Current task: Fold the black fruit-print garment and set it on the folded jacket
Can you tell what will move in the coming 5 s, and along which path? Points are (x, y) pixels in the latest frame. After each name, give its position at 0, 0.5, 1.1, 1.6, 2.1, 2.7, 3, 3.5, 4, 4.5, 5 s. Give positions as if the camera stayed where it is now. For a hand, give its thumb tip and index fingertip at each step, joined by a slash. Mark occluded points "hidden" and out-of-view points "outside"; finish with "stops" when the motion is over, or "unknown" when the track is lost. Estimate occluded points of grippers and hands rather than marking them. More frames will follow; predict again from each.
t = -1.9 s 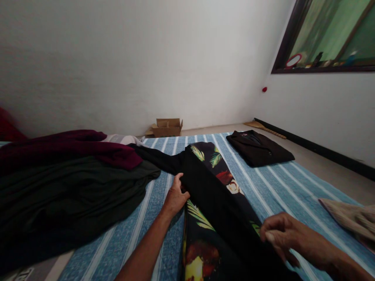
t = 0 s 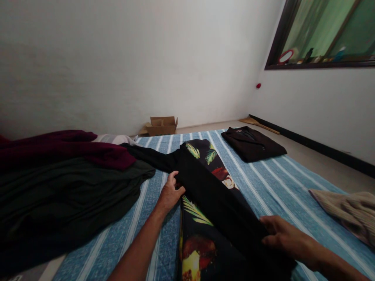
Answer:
black fruit-print garment: (210, 199) (207, 196) (206, 195) (204, 194) (202, 188) (199, 187) (200, 184) (202, 180) (200, 180) stops
left hand: (186, 186)/(180, 172) (182, 190)/(178, 174) (182, 190)/(177, 173) (180, 190)/(174, 174) (182, 193)/(174, 176) (181, 195)/(175, 177) (171, 190)/(167, 180) (148, 158)/(147, 160) (139, 167)/(136, 165) (135, 158)/(133, 152) (133, 164)/(128, 156)
right hand: (267, 242)/(254, 230) (249, 242)/(244, 242) (238, 233)/(233, 237) (228, 230)/(228, 235) (188, 159)/(193, 162) (179, 170)/(179, 170) (174, 176)/(172, 178) (174, 175)/(172, 177) (173, 174)/(172, 175) stops

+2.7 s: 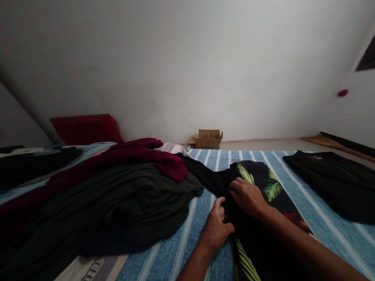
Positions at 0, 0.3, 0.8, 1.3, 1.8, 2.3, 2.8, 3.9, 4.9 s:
black fruit-print garment: (262, 226) (262, 222) (261, 214) (261, 215) (262, 213) (265, 215) (264, 221) (279, 248) (286, 253)
left hand: (236, 229)/(228, 199) (224, 216)/(219, 199) (200, 167)/(199, 169) (194, 177)/(191, 173) (193, 169)/(192, 161) (194, 177)/(190, 167) (261, 252)/(273, 250) (255, 250)/(267, 248) (241, 188)/(243, 187)
right hand: (233, 191)/(233, 192) (227, 197)/(224, 198) (226, 196)/(224, 196) (226, 195)/(224, 195) (227, 194)/(224, 192) (226, 194)/(223, 192) (248, 183)/(243, 185) (310, 237)/(289, 223) outside

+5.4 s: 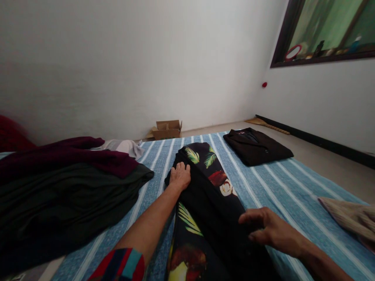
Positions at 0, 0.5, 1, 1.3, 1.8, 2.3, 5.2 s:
black fruit-print garment: (206, 201) (206, 202) (206, 203) (207, 207) (206, 209) (206, 208) (199, 186)
left hand: (186, 171)/(188, 168) (186, 171)/(188, 167) (200, 178)/(201, 175) (243, 259)/(239, 243) (233, 254)/(242, 265) outside (174, 183)/(171, 185)
right hand: (254, 240)/(241, 230) (279, 248)/(280, 260) (271, 236)/(272, 239) (264, 233)/(266, 231) (265, 254)/(256, 241) (269, 253)/(262, 247) (177, 153)/(179, 155)

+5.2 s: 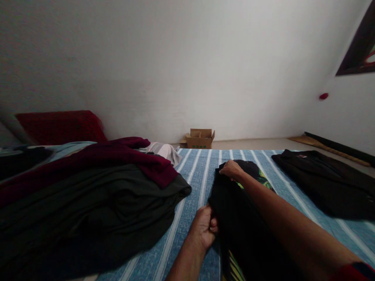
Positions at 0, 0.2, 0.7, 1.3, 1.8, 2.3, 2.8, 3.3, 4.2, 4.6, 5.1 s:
left hand: (218, 205)/(216, 208) (218, 205)/(215, 209) (214, 204)/(214, 206) (224, 205)/(221, 209) (227, 208)/(226, 209) (219, 204)/(221, 207) (223, 204)/(220, 208) (218, 203)/(219, 209) (214, 203)/(217, 206) (213, 209)/(210, 207) (219, 208)/(217, 206)

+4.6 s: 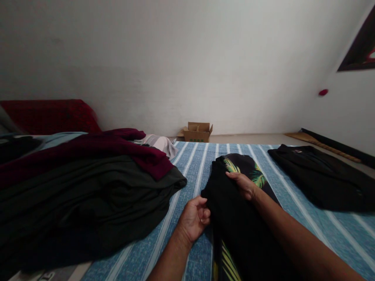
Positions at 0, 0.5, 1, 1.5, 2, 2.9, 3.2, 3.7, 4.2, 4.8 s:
left hand: (207, 201)/(204, 199) (213, 200)/(210, 198) (211, 201)/(210, 199) (217, 193)/(214, 198) (223, 199)/(216, 196) (211, 198)/(210, 197) (211, 200)/(211, 200) (209, 200)/(211, 198) stops
right hand: (225, 174)/(224, 180) (222, 175)/(220, 183) (222, 176)/(218, 185) (222, 176)/(217, 185) (222, 176)/(216, 183) (218, 167)/(216, 173) (213, 157)/(213, 159) (219, 158)/(220, 159) (220, 155)/(221, 156) (219, 159)/(221, 160)

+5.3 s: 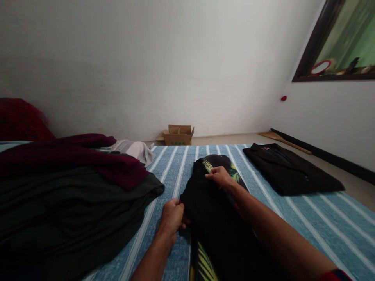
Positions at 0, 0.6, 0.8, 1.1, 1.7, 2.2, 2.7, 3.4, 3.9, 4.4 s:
black fruit-print garment: (221, 215) (230, 226) (229, 227) (231, 230) (234, 241) (238, 249) (239, 254) (246, 261) (253, 273) (252, 279)
left hand: (187, 206)/(188, 205) (187, 204)/(187, 203) (186, 202)/(185, 201) (188, 200)/(186, 199) (195, 200)/(191, 196) (204, 205)/(193, 195) (203, 210)/(188, 190) (234, 239)/(228, 218) outside outside
right hand: (205, 176)/(207, 179) (219, 203)/(228, 204) (226, 196)/(231, 201) (228, 207)/(236, 208) (246, 234)/(251, 238) outside outside/(277, 270) outside/(290, 272) outside unknown

